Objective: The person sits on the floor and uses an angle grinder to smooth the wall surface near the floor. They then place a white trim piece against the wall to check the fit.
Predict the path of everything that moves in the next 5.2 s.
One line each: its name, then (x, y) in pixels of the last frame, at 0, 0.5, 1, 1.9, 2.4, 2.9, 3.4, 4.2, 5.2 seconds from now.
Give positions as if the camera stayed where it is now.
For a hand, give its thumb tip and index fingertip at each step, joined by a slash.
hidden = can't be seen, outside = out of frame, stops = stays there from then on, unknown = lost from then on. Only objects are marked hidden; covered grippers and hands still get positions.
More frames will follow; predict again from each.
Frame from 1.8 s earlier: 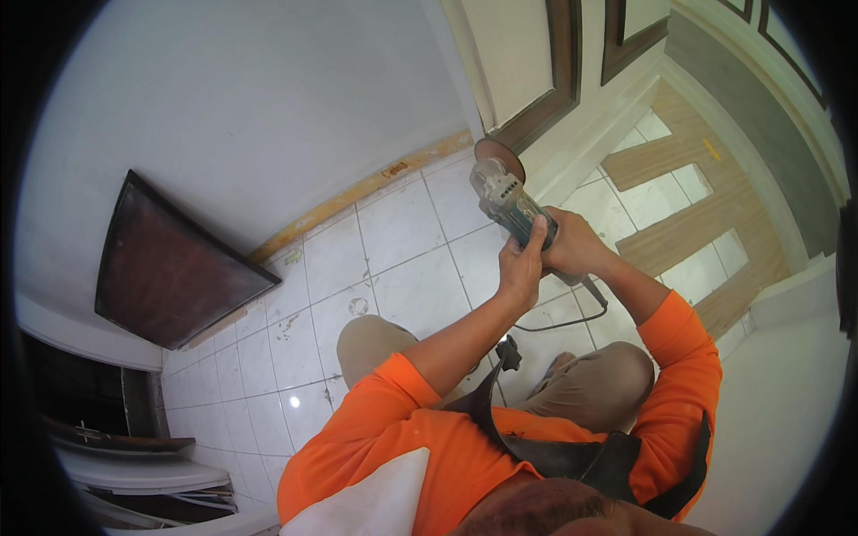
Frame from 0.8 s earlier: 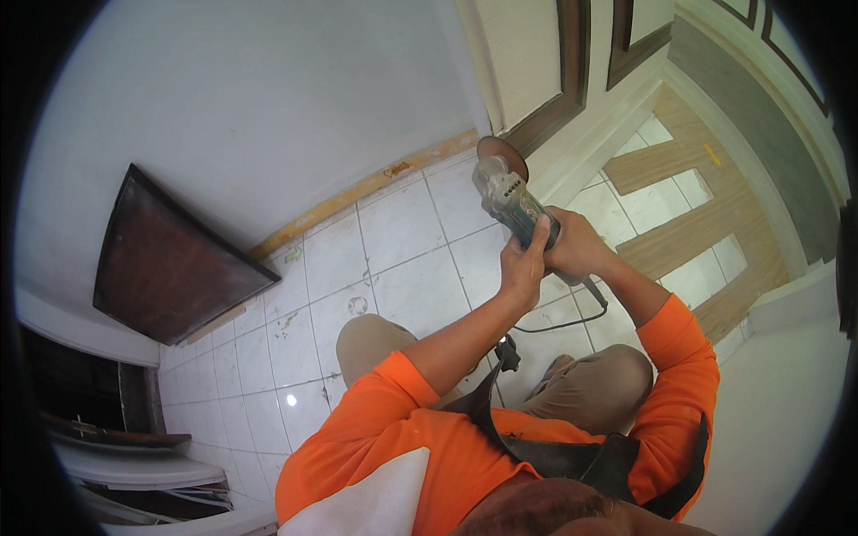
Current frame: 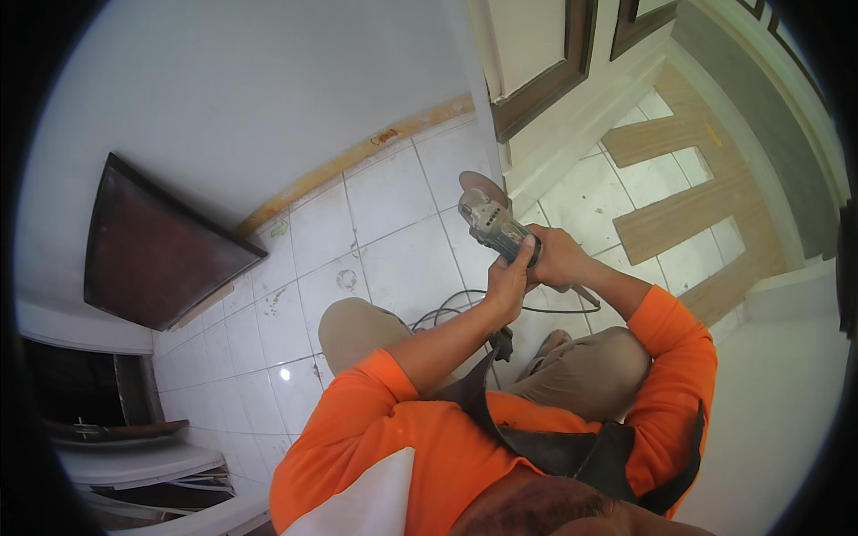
corded angle grinder: (499, 228) (516, 236) (519, 238) (506, 229) (516, 223) (511, 202) (509, 203) (510, 193) (513, 187)
white door with brown trim: (574, 64) (574, 64) (552, 69) (547, 56) (577, 46) stops
left hand: (528, 237)/(532, 247) (473, 61)/(426, 58) outside outside (314, 31)/(300, 32) (528, 216)/(529, 207) (525, 208)/(524, 201) (523, 196)/(526, 194) (525, 189)/(529, 190)
right hand: (522, 276)/(526, 243) (537, 281)/(540, 248) (539, 281)/(543, 249) (527, 276)/(531, 244) (530, 267)/(536, 235) (520, 244)/(531, 213) (516, 240)/(528, 212) (514, 230)/(527, 205) (516, 224)/(528, 202)

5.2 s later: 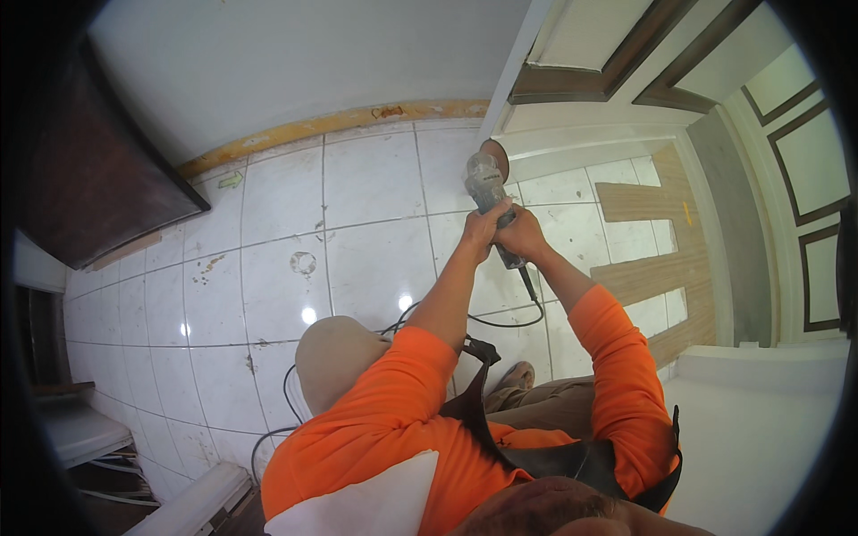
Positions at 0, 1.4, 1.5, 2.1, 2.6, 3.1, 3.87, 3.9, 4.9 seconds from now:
corded angle grinder: (492, 197) (496, 176) (496, 175) (498, 170) (498, 170) (498, 168) (504, 165) (504, 164) (514, 134)
left hand: (508, 201)/(506, 207) (512, 178)/(510, 185) (514, 178)/(512, 184) (516, 172)/(513, 178) (516, 173)/(514, 181) (516, 170)/(513, 176) (521, 168)/(518, 174) (522, 168)/(519, 173) (534, 140)/(529, 147)
right hand: (485, 235)/(501, 219) (490, 217)/(506, 200) (489, 217)/(507, 199) (491, 211)/(509, 193) (491, 215)/(510, 196) (491, 213)/(509, 194) (498, 209)/(513, 191) (498, 209)/(513, 191) (508, 182)/(525, 166)

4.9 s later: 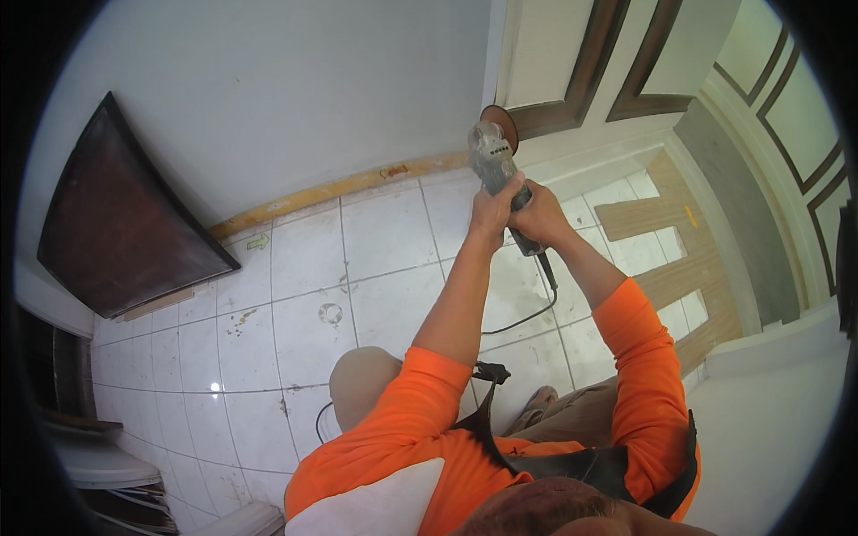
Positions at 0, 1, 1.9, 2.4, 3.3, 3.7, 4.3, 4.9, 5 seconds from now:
corded angle grinder: (500, 172) (480, 264) (486, 250) (487, 246) (486, 238) (485, 235) (485, 232) stops
left hand: (517, 174)/(516, 181) (496, 266)/(496, 270) (503, 253)/(503, 258) (503, 249)/(503, 253) (503, 242)/(502, 248) (503, 239)/(501, 244) (504, 237)/(502, 241) stops
right hand: (499, 216)/(515, 199) (481, 296)/(495, 277) (488, 281)/(503, 263) (487, 278)/(501, 260) (487, 272)/(501, 254) (486, 269)/(501, 250) (487, 267)/(502, 248) stops

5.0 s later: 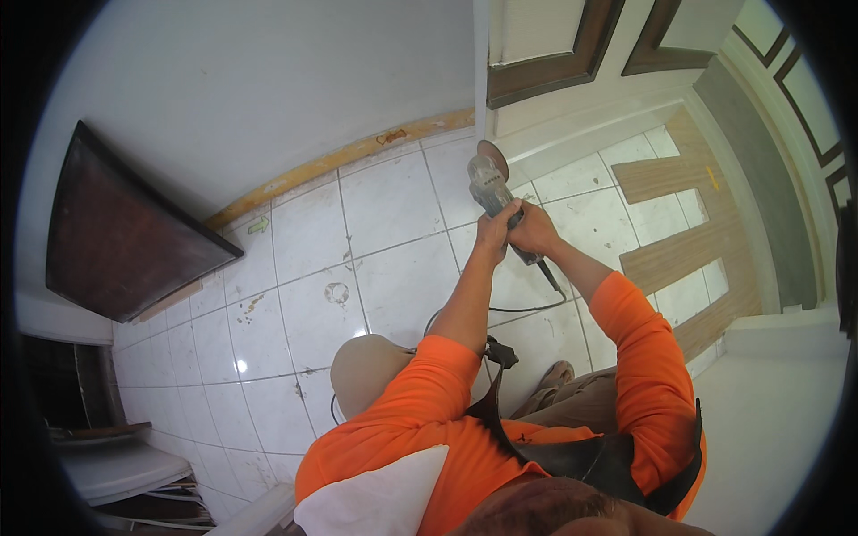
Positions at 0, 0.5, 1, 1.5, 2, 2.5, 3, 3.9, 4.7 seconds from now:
corded angle grinder: (493, 196) (494, 189) (493, 182) (492, 175) stops
left hand: (516, 202)/(515, 204) (515, 196)/(513, 198) (515, 189)/(513, 190) (516, 184)/(513, 183) (518, 179)/(515, 180) stops
right hand: (498, 236)/(514, 212) (497, 228)/(512, 206) (496, 222)/(512, 202) (497, 220)/(514, 194) (498, 214)/(515, 190) (497, 212)/(514, 188) (497, 211)/(514, 186) (501, 216)/(518, 193) (502, 216)/(517, 193)

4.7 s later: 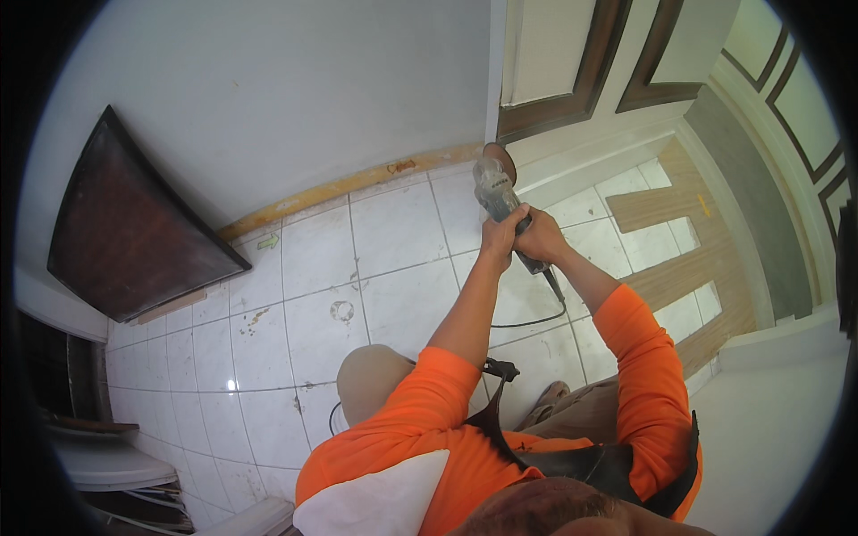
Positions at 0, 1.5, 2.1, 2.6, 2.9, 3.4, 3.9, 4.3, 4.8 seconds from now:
corded angle grinder: (500, 200) (504, 197) (502, 198) (504, 195) (507, 196) (508, 181) (507, 164) (479, 225) (450, 251)
left hand: (524, 206)/(520, 209) (527, 204)/(523, 205) (528, 206)/(523, 206) (528, 204)/(524, 205) (531, 202)/(527, 205) (533, 189)/(527, 192) (534, 173)/(528, 176) (501, 231)/(500, 236) (446, 262)/(461, 259)
right hand: (504, 240)/(518, 220) (506, 239)/(519, 218) (505, 240)/(519, 217) (507, 239)/(520, 217) (508, 238)/(522, 218) (510, 227)/(524, 208) (508, 213)/(524, 191) (494, 278)/(499, 253) (458, 285)/(455, 275)

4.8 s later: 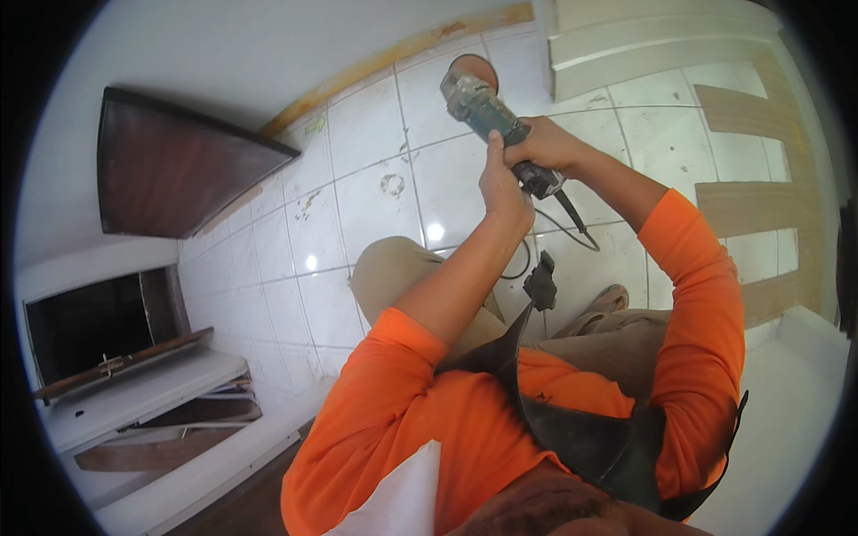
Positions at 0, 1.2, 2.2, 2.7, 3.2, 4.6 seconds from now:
corded angle grinder: (493, 121) (465, 111) (448, 104) (451, 108) (444, 111) (444, 127)
left hand: (486, 134)/(509, 129) (461, 114)/(455, 130) (360, 82)/(379, 84) (345, 92)/(365, 89) (349, 91)/(372, 87) (508, 56)/(490, 56)
right hand: (501, 161)/(501, 148) (476, 167)/(489, 149) (490, 135)/(487, 119) (477, 136)/(475, 118) (470, 154)/(471, 127) (501, 153)/(512, 133)

